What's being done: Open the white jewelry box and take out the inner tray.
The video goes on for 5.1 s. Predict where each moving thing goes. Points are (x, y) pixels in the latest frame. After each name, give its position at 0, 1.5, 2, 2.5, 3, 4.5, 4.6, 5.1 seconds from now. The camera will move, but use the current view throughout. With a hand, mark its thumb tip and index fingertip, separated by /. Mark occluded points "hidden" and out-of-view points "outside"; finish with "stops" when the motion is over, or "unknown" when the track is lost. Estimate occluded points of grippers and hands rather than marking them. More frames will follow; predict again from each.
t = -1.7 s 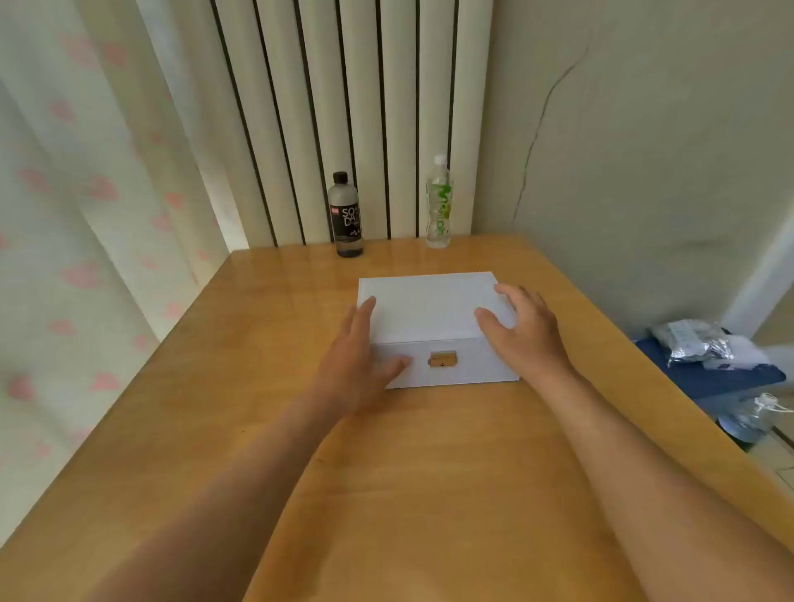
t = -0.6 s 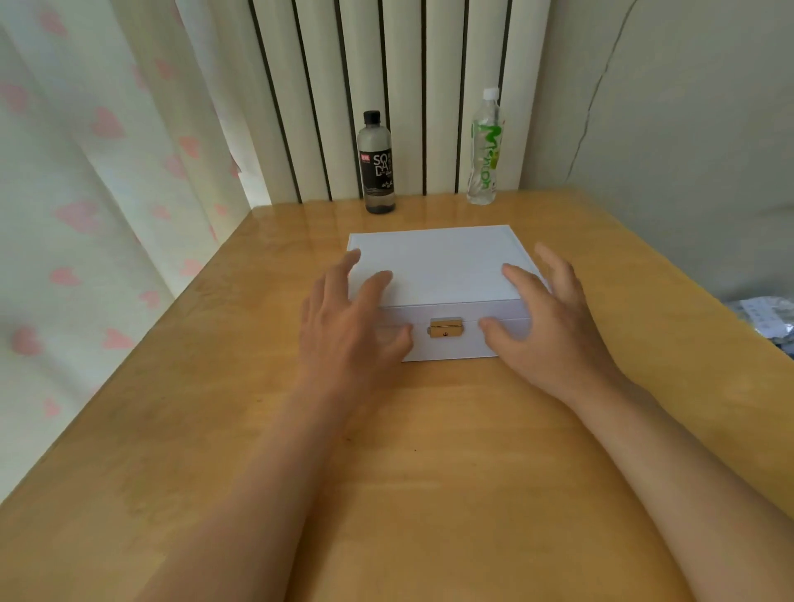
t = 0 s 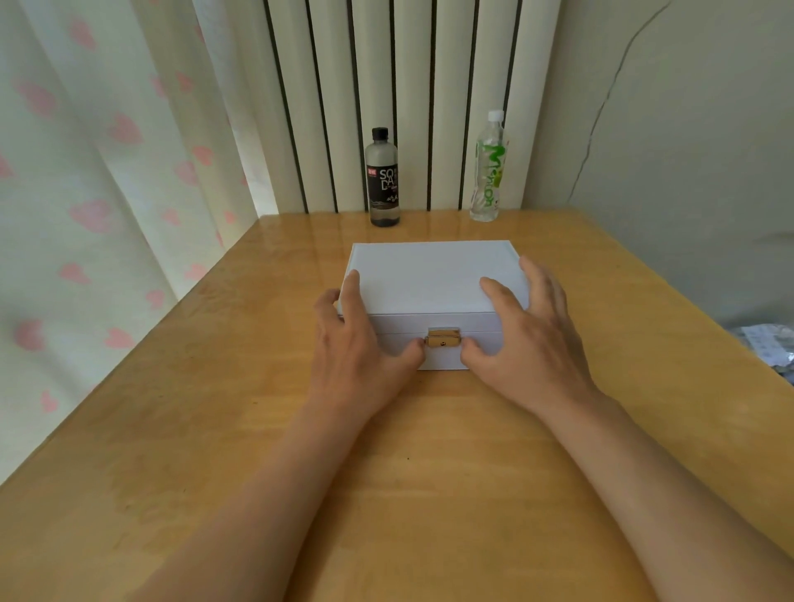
white jewelry box: (437, 303) (444, 307) (445, 281) (439, 263) (439, 268) (449, 320) stops
beige divided inner tray: hidden (443, 302) (443, 302) (443, 302) (443, 302) (443, 302) (443, 302) (454, 363)
left hand: (423, 344)/(353, 271) (365, 303)/(341, 258) (370, 273)/(346, 212) (365, 209)/(341, 172) (354, 231)/(340, 220) (366, 349)/(373, 322) (366, 345)/(368, 321) (452, 326)/(444, 295)
right hand: (465, 340)/(488, 280) (551, 291)/(560, 252) (545, 276)/(537, 216) (504, 222)/(510, 190) (501, 239)/(508, 222) (534, 336)/(522, 303) (531, 329)/(522, 307) (546, 322)/(545, 320)

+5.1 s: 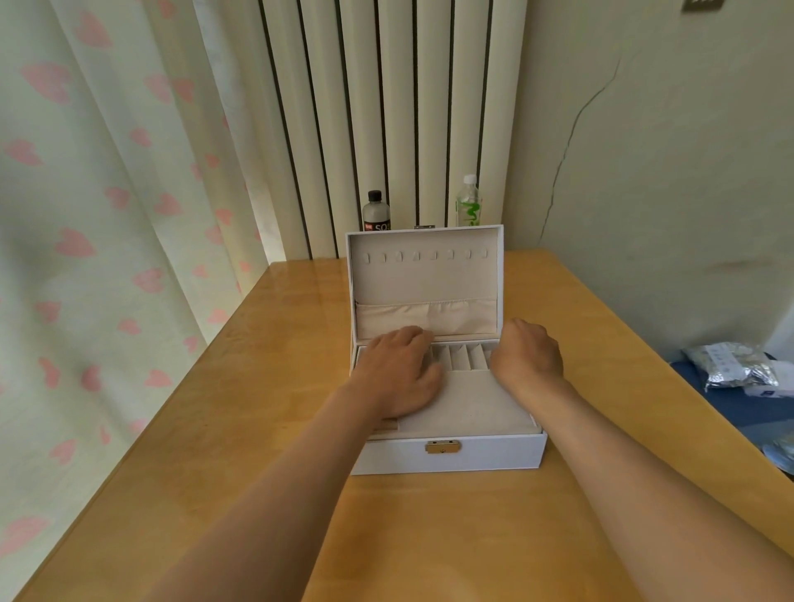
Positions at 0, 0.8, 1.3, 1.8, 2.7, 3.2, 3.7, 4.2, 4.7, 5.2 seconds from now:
beige divided inner tray: (444, 389) (443, 387) (441, 388) (442, 389) (440, 385) (441, 378) (453, 352) (441, 348) (360, 353) (254, 382)
left hand: (438, 360)/(432, 335) (413, 356)/(418, 348) (371, 342)/(383, 341) (367, 342)/(373, 336) (362, 369)/(358, 362) (363, 370)/(359, 365) (415, 336)/(404, 323) (378, 319)/(368, 317) (288, 338)/(279, 335) (175, 388)/(157, 386)
right hand: (511, 353)/(509, 353) (510, 345)/(499, 345) (510, 343)/(496, 343) (509, 355)/(507, 351) (505, 347)/(500, 338) (501, 330)/(505, 333) (523, 311)/(521, 322) (507, 301)/(515, 310) (420, 309)/(417, 321) (357, 331)/(354, 345)

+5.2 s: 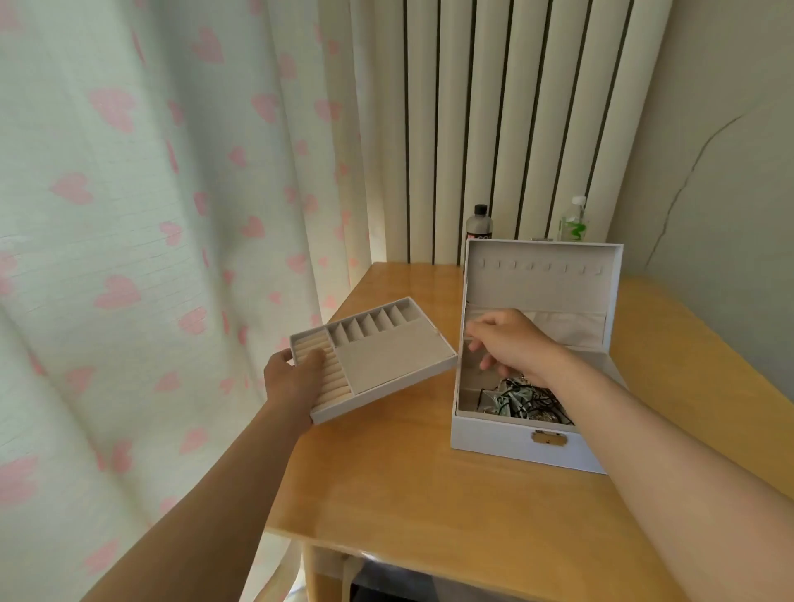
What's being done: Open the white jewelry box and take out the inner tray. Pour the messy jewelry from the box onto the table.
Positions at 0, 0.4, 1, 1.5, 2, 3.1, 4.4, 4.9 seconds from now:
white jewelry box: (540, 357) (540, 357) (533, 357) (543, 343) (548, 314) stops
beige divided inner tray: (370, 359) (368, 388) stops
tangled bunch of cord necklaces: (526, 401) (526, 401) (526, 401) (526, 401) (526, 401) (530, 344) (558, 301) (571, 265)
left hand: (317, 350)/(300, 348) (319, 375)/(314, 379) (407, 352)/(407, 363) (458, 355)/(454, 365) (474, 325)/(470, 333) (509, 343)/(519, 334) (513, 326)/(521, 315) (583, 293)/(563, 286)
right hand: (472, 325)/(466, 337) (475, 336)/(469, 350) (599, 365)/(599, 352) (623, 383)/(619, 384) (619, 346)/(614, 347) (523, 362)/(519, 351) (575, 280)/(572, 279) (588, 243)/(573, 237)

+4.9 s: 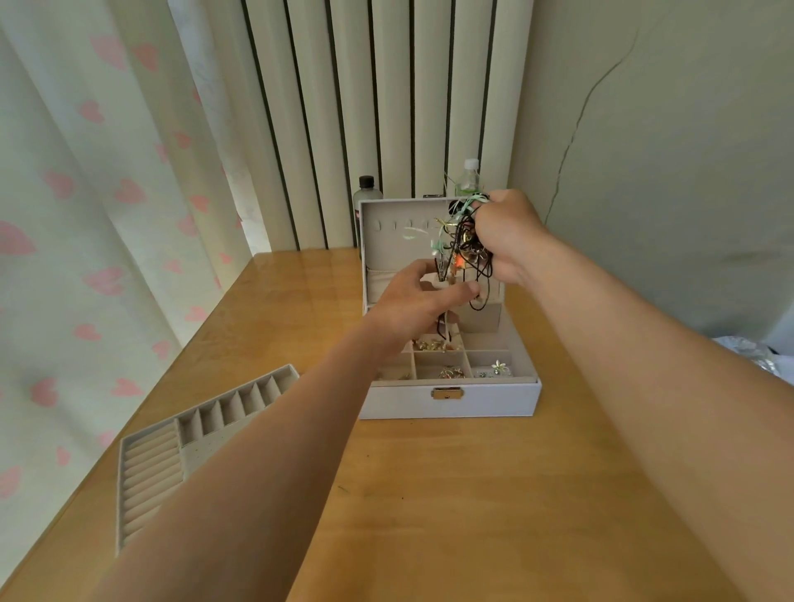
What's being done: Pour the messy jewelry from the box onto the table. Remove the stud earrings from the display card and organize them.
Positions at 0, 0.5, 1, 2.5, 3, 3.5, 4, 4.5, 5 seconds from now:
tangled bunch of cord necklaces: (460, 252) (464, 301) (451, 420) (444, 473) stops
white stud earring display card: (493, 371) (493, 371) (493, 371) (493, 371) (484, 370) (483, 371) (488, 366) (489, 336) (546, 362)
flower and pearl earring: (499, 366) (499, 366) (499, 366) (499, 366) hidden hidden hidden hidden (568, 391)
left hand: (476, 285)/(457, 275) (467, 334)/(454, 340) (429, 462)/(425, 456) (418, 356)/(421, 340) (449, 369)/(452, 372) (442, 370)/(459, 368) (442, 373)/(456, 378) (443, 376)/(460, 376) (437, 378)/(455, 385)
right hand: (480, 218)/(463, 212) (473, 264)/(462, 270) (457, 366)/(445, 362) (502, 333)/(482, 331) (490, 369)/(490, 370) (486, 374)/(475, 368) (479, 385)/(479, 369) (473, 328)/(489, 319) (541, 351)/(543, 355)

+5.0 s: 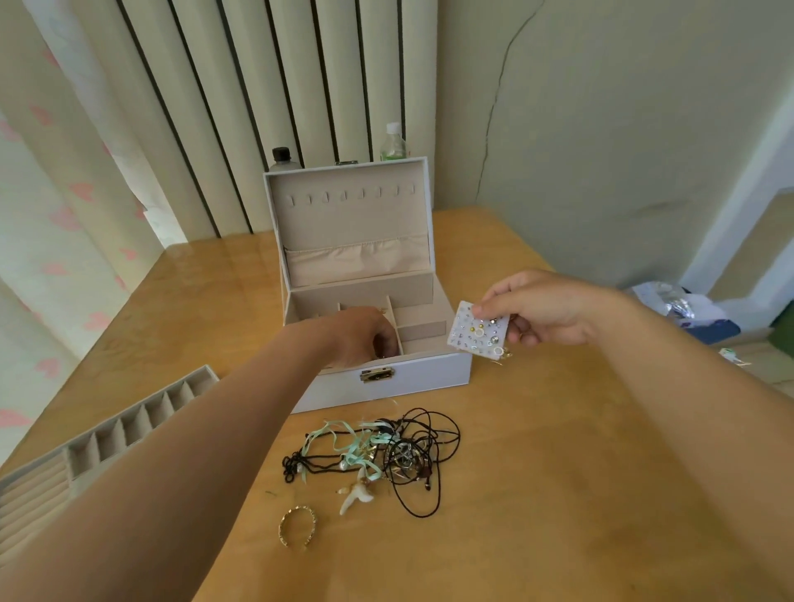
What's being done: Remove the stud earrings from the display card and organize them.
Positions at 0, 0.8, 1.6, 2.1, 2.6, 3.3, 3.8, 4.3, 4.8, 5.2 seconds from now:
white stud earring display card: (479, 330) (513, 380) (514, 383) (520, 388) (521, 340) (513, 340) (514, 337) (518, 337) (545, 339) (542, 358)
flower and pearl earring: (501, 356) (529, 408) (531, 410) (531, 410) (545, 356) (536, 358) (538, 355) (543, 354) (566, 339) (551, 345)
left hand: (373, 360)/(392, 365) (372, 357)/(392, 364) (406, 328)/(399, 330) (500, 416)/(539, 355) (529, 370)/(531, 327) (523, 367)/(525, 315) (523, 363)/(526, 309) (530, 361)/(529, 309) (561, 338)/(564, 322) (542, 337)/(572, 343)
right hand: (473, 319)/(475, 323) (523, 348)/(517, 361) (535, 360)/(530, 365) (561, 348)/(554, 358) (562, 346)/(545, 353) (549, 351)/(548, 362) (542, 355)/(545, 363) (549, 353)/(549, 361) (571, 338)/(564, 354) (560, 341)/(551, 359)

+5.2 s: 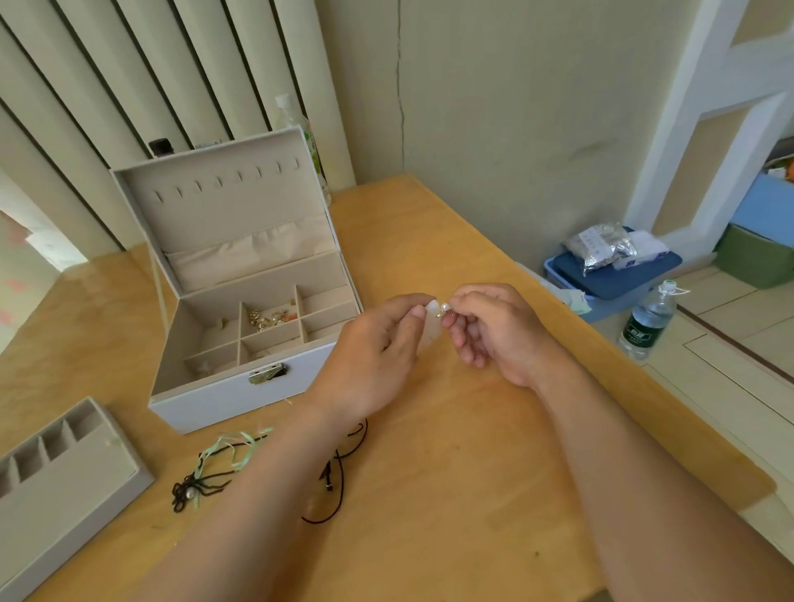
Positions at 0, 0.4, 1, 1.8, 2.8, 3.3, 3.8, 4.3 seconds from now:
white stud earring display card: (428, 325) (415, 343) (366, 348) (389, 391) (377, 337) (419, 326) (414, 336) (421, 336)
flower and pearl earring: (444, 309) hidden hidden (419, 325) (415, 388) stops
left hand: (423, 303)/(452, 304) (399, 298)/(424, 321) (385, 316)/(420, 332) (409, 398)/(426, 293) (387, 346)/(388, 334) (396, 346)/(398, 281) (330, 313)/(330, 294) (279, 311)/(285, 300)
right hand: (450, 303)/(445, 324) (433, 318)/(429, 321) (413, 344)/(379, 329) (422, 319)/(407, 302) (434, 339)/(412, 344) (438, 322)/(434, 314) (431, 325)/(430, 322) (450, 322)/(441, 327)

